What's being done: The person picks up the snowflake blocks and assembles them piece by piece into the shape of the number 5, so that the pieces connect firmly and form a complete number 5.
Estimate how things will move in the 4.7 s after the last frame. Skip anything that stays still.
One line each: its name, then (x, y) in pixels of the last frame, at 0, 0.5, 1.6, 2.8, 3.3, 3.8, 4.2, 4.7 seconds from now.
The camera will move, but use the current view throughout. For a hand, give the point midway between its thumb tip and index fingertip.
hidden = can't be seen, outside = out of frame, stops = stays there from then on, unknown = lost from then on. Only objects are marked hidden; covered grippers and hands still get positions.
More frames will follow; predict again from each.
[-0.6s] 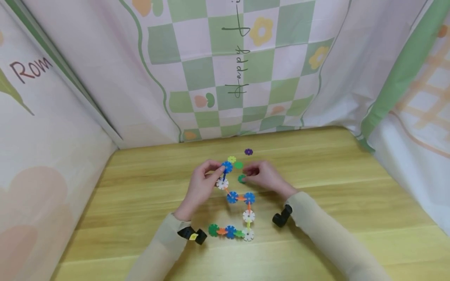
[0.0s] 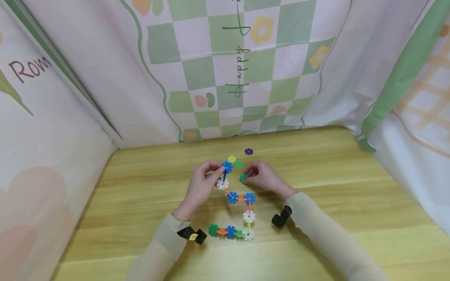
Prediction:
dark green snowflake block: (243, 177) (246, 169) (238, 167) (240, 168) (234, 167) stops
right hand: (252, 177) (256, 170) (249, 166) (249, 169) (249, 163) (247, 164) (248, 162) (249, 160)

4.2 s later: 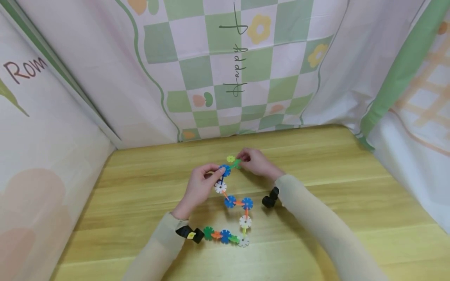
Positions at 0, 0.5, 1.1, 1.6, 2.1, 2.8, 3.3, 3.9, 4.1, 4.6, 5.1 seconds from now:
multicolored snowflake block chain: (239, 203) (239, 203) (239, 203) (239, 203) (240, 205) (252, 198) (251, 197) stops
light green snowflake block: (238, 162) (238, 160) (241, 159) (241, 161) (240, 162) (239, 156) (234, 159) (229, 161) stops
left hand: (234, 170) (234, 171) (234, 171) (234, 171) (235, 171) (238, 170) (238, 160) (235, 160) stops
right hand: (247, 162) (248, 160) (250, 157) (251, 158) (250, 160) (249, 153) (247, 154) (251, 144) (245, 149) (242, 157) (246, 151)

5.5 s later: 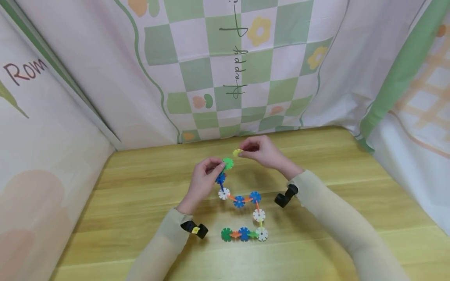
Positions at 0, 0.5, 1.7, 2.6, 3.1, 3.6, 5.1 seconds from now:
yellow snowflake block: (238, 153) (239, 161) (238, 163) stops
purple snowflake block: (246, 152) (246, 152) (246, 152) (246, 152) (250, 155) (249, 156) (246, 164)
right hand: (248, 152) (251, 161) (248, 163) (254, 151) (260, 154) (260, 155) (256, 162)

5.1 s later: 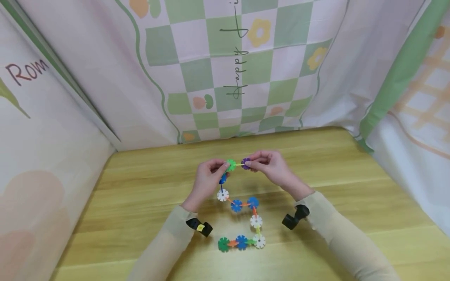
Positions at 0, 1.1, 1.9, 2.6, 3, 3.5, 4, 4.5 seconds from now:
multicolored snowflake block chain: (245, 205) (239, 195) (239, 198) (244, 184) (243, 183) (241, 183) (228, 180) (225, 180)
dark green snowflake block: (226, 173) (222, 165) (220, 173) (224, 191) (227, 204) (232, 201) (238, 198) (241, 199)
light green snowflake block: (231, 165) (226, 158) (224, 167) (229, 191) (232, 207) (235, 207) stops
yellow snowflake block: (239, 165) (233, 157) (230, 166) (235, 189) (239, 209) (241, 214) (231, 211) (226, 209)
purple snowflake block: (246, 164) (240, 157) (237, 167) (243, 193) (248, 211) (246, 222) (225, 216) (218, 212)
left hand: (238, 164) (233, 157) (230, 165) (232, 180) (233, 194) (227, 170) (226, 158) (219, 154)
right hand: (257, 163) (253, 217) (254, 222) (256, 160) (256, 147) (253, 152) (236, 156) (241, 171)

